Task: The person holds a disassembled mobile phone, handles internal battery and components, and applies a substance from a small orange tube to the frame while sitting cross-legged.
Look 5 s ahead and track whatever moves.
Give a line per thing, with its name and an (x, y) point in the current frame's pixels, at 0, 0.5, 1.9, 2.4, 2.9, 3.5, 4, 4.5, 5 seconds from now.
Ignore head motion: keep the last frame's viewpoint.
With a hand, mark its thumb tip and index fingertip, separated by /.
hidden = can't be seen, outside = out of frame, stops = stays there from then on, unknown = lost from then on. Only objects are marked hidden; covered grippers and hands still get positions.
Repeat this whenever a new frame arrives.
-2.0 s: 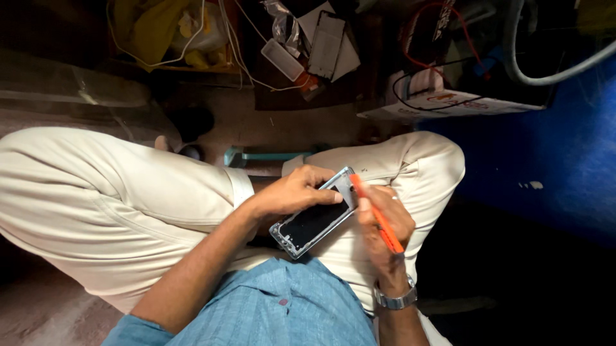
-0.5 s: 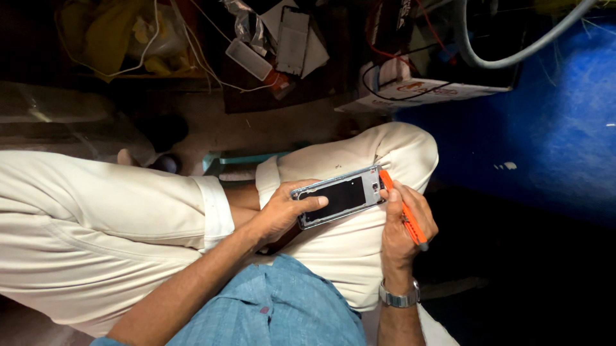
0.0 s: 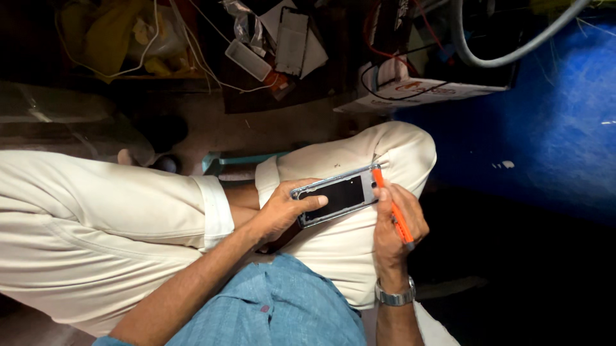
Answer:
orange pen-shaped tool: (394, 208) (399, 206) (415, 201) (400, 204) (393, 205) (393, 203) (393, 202) (375, 209) (357, 217)
right hand: (384, 191)/(386, 182) (387, 188)/(387, 180) (411, 188)/(407, 176) (398, 196)/(395, 180) (394, 193)/(390, 179) (394, 190)/(390, 177) (392, 191)/(388, 178) (374, 196)/(371, 182) (349, 204)/(344, 190)

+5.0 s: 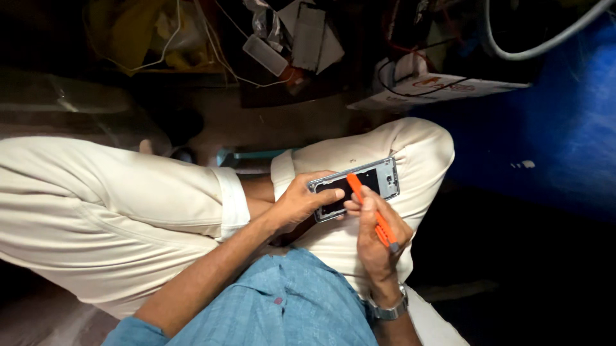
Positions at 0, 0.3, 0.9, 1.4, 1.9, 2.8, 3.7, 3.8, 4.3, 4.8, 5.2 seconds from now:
orange pen-shaped tool: (372, 212) (365, 216) (415, 198) (411, 202) (405, 198) stops
right hand: (365, 200)/(360, 186) (355, 204)/(347, 189) (410, 186)/(406, 172) (410, 190)/(408, 177) (401, 188)/(401, 172) (402, 187)/(403, 173) (396, 188)/(401, 174) (397, 189)/(401, 174) (399, 190)/(401, 174) (394, 190)/(396, 174) (399, 189)/(401, 173)

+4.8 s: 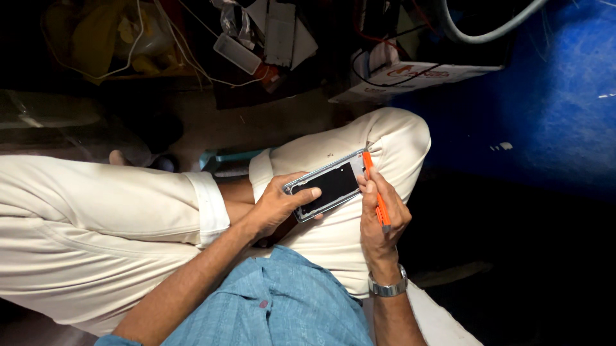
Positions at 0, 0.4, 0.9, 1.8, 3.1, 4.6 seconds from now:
disassembled phone frame: (329, 185) (330, 185) (331, 185) (327, 194) (334, 214) (333, 214)
orange pen-shaped tool: (377, 190) (381, 191) (395, 188) (380, 184) (359, 207) (354, 205)
left hand: (318, 192)/(323, 183) (318, 192)/(323, 183) (318, 192)/(323, 184) (306, 196)/(320, 177) (331, 188)/(337, 187) (330, 187)/(336, 186)
right hand: (370, 183)/(371, 167) (375, 181)/(377, 166) (389, 181)/(392, 164) (364, 185)/(373, 164) (349, 199)/(352, 183) (345, 197)/(345, 181)

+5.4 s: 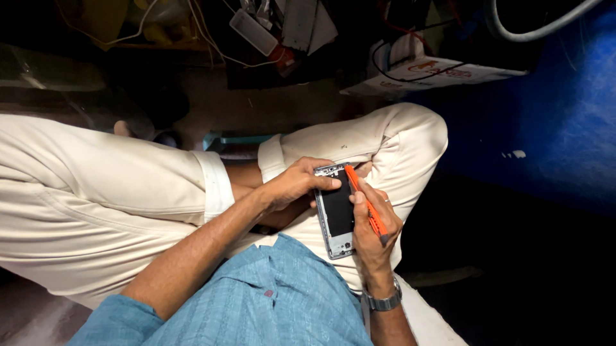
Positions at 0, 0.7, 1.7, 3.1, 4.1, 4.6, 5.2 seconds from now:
left hand: (339, 184)/(344, 182) (338, 185)/(343, 183) (336, 183)/(343, 182) (334, 184)/(338, 180) (334, 184)/(338, 181) (336, 185)/(338, 168) (341, 152)/(337, 152)
right hand: (358, 194)/(360, 179) (358, 194)/(361, 178) (361, 195)/(363, 178) (360, 204)/(364, 184) (360, 202)/(360, 183) (364, 204)/(367, 184) (365, 206)/(368, 186)

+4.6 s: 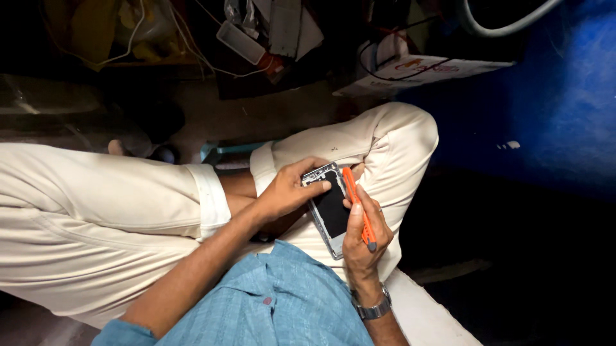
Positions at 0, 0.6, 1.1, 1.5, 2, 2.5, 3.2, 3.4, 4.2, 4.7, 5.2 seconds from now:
orange pen-shaped tool: (359, 209) (361, 209) (352, 208) (345, 206) (347, 205) stops
left hand: (329, 185)/(331, 169) (332, 152)/(329, 153) (328, 182)/(327, 172) stops
right hand: (358, 203)/(359, 183) (358, 204)/(360, 184) (349, 204)/(351, 183) (342, 205)/(343, 185) (343, 203)/(346, 183) (344, 204)/(345, 185) (347, 202)/(348, 181) (343, 204)/(345, 183) (346, 201)/(350, 181) stops

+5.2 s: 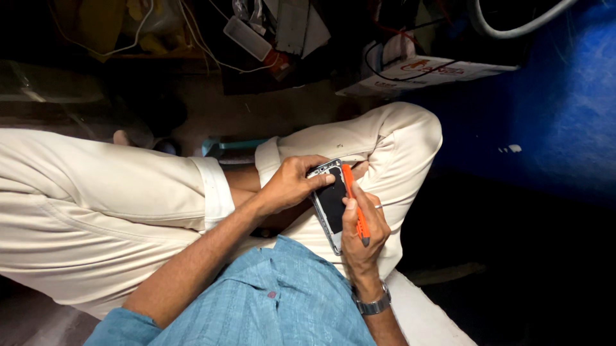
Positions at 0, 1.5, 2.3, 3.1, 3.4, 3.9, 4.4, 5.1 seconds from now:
orange pen-shaped tool: (356, 204) (354, 201) (346, 204) stops
left hand: (332, 179)/(335, 169) (332, 178)/(335, 168) (330, 179)/(334, 167) (329, 192)/(336, 166) stops
right hand: (352, 199)/(355, 179) (349, 199)/(353, 178) (341, 202)/(342, 182) stops

